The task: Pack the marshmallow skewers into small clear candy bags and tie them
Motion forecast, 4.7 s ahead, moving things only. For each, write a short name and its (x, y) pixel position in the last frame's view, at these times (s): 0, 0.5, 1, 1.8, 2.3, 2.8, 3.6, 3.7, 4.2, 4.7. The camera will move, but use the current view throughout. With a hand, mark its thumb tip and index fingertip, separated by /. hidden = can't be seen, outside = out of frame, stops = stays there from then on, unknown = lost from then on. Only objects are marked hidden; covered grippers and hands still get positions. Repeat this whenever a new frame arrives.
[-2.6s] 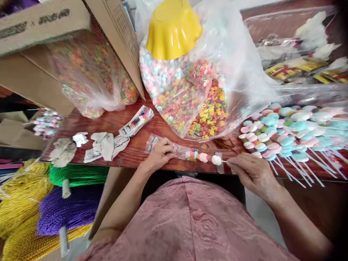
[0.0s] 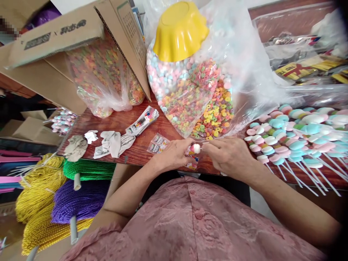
marshmallow skewer with white end: (194, 149) (192, 150) (188, 152) (186, 156) (178, 162) (171, 182) hidden hidden hidden (191, 145)
small clear candy bag: (190, 151) (191, 151) (187, 153) (185, 158) (178, 166) (169, 189) hidden hidden hidden (187, 147)
left hand: (196, 159)/(195, 151) (189, 151)/(188, 149) (200, 162)/(196, 156) (196, 173)/(198, 147) (182, 160)/(190, 152) (173, 175)/(178, 178) (195, 170)/(196, 171) (193, 171)/(193, 172) (184, 144)/(184, 146) (192, 149)/(190, 154)
right hand: (209, 150)/(206, 153) (205, 149)/(205, 154) (198, 149)/(204, 152) (199, 148)/(208, 154) (188, 153)/(186, 144) (177, 162)/(181, 168) (200, 168)/(202, 177) (201, 167)/(203, 178) (226, 143)/(225, 146) (242, 139)/(241, 137)

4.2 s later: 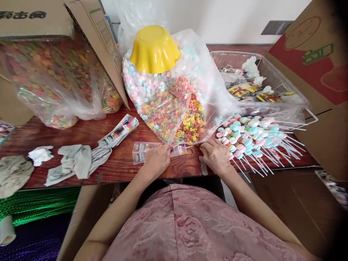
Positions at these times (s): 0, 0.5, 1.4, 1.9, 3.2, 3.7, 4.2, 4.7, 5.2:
marshmallow skewer with white end: hidden (176, 151) (172, 153) (177, 156) (176, 152) (148, 181) hidden hidden hidden
small clear candy bag: hidden (173, 154) (171, 155) (175, 156) (178, 151) (151, 190) hidden hidden hidden
gold twist tie: hidden (214, 144) (180, 152) (184, 155) hidden hidden hidden hidden hidden
left hand: (168, 151)/(167, 153) (178, 155)/(175, 160) (177, 152)/(174, 160) (183, 157)/(177, 164) (178, 165)/(182, 168) (153, 174)/(154, 162) (153, 176)/(155, 172) (172, 153)/(174, 154) (171, 157)/(174, 158)
right hand: (203, 146)/(203, 149) (216, 142)/(215, 140) (179, 156)/(176, 143) (179, 161)/(181, 162) (178, 146)/(181, 151) (149, 176)/(145, 178) (174, 166)/(170, 168) (256, 133)/(243, 130) (256, 119)/(253, 118)

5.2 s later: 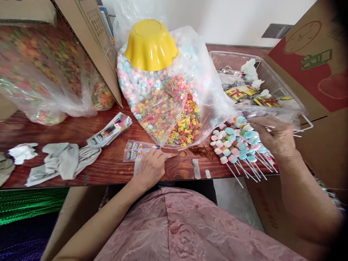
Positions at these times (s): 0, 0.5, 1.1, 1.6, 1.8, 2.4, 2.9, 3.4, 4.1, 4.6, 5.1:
marshmallow skewer with blue end: (239, 122) (207, 159) (187, 154) (182, 157) (185, 156) (183, 161) (185, 158) (187, 162) (177, 167) (175, 162) (172, 165)
small clear candy bag: (146, 152) (146, 152) (147, 157) (149, 157) (150, 158) (162, 160) (165, 161) (167, 161) (164, 168) (166, 163) (165, 166)
left hand: (162, 159)/(165, 160) (160, 160)/(161, 163) (159, 159)/(159, 163) (160, 161)/(161, 164) (160, 161)/(162, 165) (161, 162)/(161, 166) (158, 164)/(162, 168) (163, 164)/(158, 169) (175, 181)/(171, 173) (177, 168)/(166, 164) (177, 176)/(165, 170)
right hand: (250, 124)/(247, 123) (238, 162)/(238, 157) (211, 153)/(210, 151) (206, 158)/(204, 155) (209, 156)/(208, 153) (207, 159)/(204, 156) (212, 157)/(209, 153) (220, 166)/(215, 162) (204, 162)/(199, 159) (197, 155)/(198, 161) (189, 149)/(193, 159)

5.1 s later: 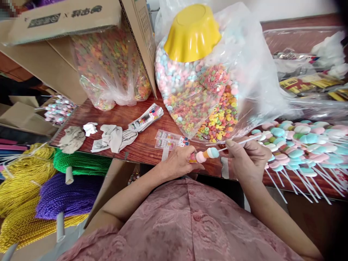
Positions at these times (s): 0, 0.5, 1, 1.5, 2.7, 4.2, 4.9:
marshmallow skewer with blue end: (203, 156) (197, 153) (189, 147) (199, 109) (174, 125) (174, 127) (174, 130)
small clear candy bag: (192, 157) (192, 155) (186, 148) (190, 94) (164, 115) (167, 120) (168, 122)
left hand: (205, 169)/(193, 161) (204, 167)/(197, 156) (196, 160)/(204, 143) (175, 105)/(151, 75) (156, 94)/(167, 112) (173, 112)/(177, 116) (182, 120)/(177, 129)
right hand: (226, 142)/(228, 154) (217, 140)/(220, 152) (220, 136)/(223, 122) (207, 134)/(203, 141) (190, 138)/(195, 150) (182, 138)/(182, 145) (186, 142)/(187, 146)

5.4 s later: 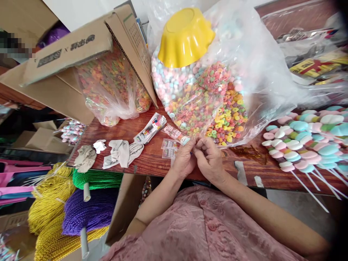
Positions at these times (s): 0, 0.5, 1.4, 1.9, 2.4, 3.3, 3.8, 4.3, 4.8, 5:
marshmallow skewer with blue end: (181, 138) (184, 139) (196, 163) hidden hidden (215, 181) (220, 158) (216, 153) (216, 143) (200, 139)
small clear candy bag: (176, 135) (181, 138) (199, 159) (199, 159) (204, 166) (215, 181) (224, 155) (220, 148) (221, 137) (202, 133)
gold twist tie: hidden hidden hidden hidden hidden hidden hidden (261, 154) (221, 152) (223, 152)
left hand: (196, 137)/(198, 139) (186, 134)/(198, 136) (200, 169)/(199, 179) (202, 163)/(199, 173) unknown
right hand: (196, 149)/(199, 151) (199, 146)/(196, 150) (201, 144)/(203, 149) (202, 153)/(200, 158) (207, 165)/(192, 160) (218, 183)/(221, 185) (270, 164)/(267, 165) (273, 158)/(270, 163) (230, 154)/(228, 158) (230, 157)/(227, 156)

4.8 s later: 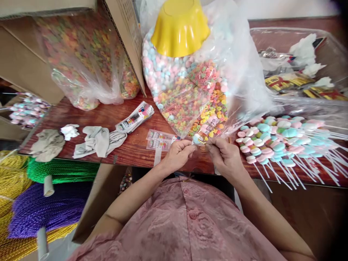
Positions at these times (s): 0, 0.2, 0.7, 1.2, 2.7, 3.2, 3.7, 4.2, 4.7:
marshmallow skewer with blue end: (200, 135) (186, 131) (198, 138) (193, 133) (210, 199) (204, 176) (185, 121) (172, 133) (171, 151)
small clear candy bag: (205, 130) (189, 125) (202, 134) (197, 129) (218, 206) (209, 183) (188, 114) (170, 128) (171, 152)
gold twist tie: (203, 144) (205, 144) (187, 146) (189, 147) (189, 172) hidden hidden hidden hidden
left hand: (196, 146)/(190, 155) (185, 144)/(181, 151) (188, 151)/(187, 159) (187, 144)/(183, 155) (194, 187)/(185, 191) (192, 162)/(186, 161) (195, 106)/(199, 93) (166, 145)/(169, 111) (179, 159)/(184, 149)
right hand: (211, 145)/(209, 149) (210, 149)/(207, 148) (193, 149)/(184, 146) (193, 152)/(198, 133) (204, 185)/(193, 189) (194, 158)/(195, 163) (193, 127)/(194, 136) (185, 152)/(177, 156) (176, 148)/(177, 151)

